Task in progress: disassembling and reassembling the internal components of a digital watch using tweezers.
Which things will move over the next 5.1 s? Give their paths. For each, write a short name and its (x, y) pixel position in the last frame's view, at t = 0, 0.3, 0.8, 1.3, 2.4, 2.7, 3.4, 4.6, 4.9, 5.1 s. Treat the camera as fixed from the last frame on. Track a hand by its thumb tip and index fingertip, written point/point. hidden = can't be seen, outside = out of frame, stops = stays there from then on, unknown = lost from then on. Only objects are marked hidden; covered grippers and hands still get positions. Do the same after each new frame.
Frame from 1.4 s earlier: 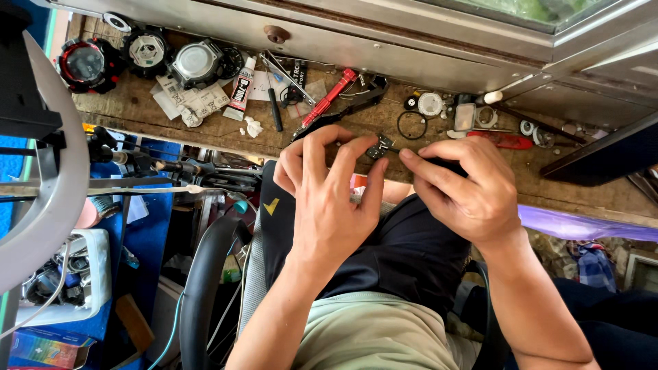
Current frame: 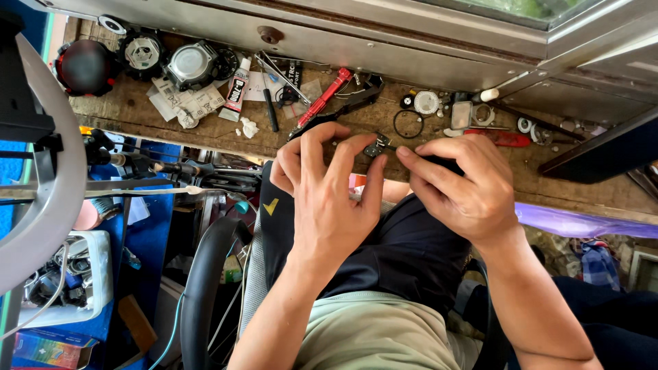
black tweezers: (434, 161) (434, 160) (434, 159) (436, 171) (432, 171) (431, 172) (428, 178) stops
right hand: (411, 157)/(401, 154) (412, 158)/(401, 154) (417, 151)/(404, 153) (419, 150)/(406, 141) (415, 146)/(397, 148) (416, 150)/(396, 149) (416, 154)/(394, 148) (417, 153)/(404, 145) (411, 154)/(403, 151) (410, 153)/(402, 152)

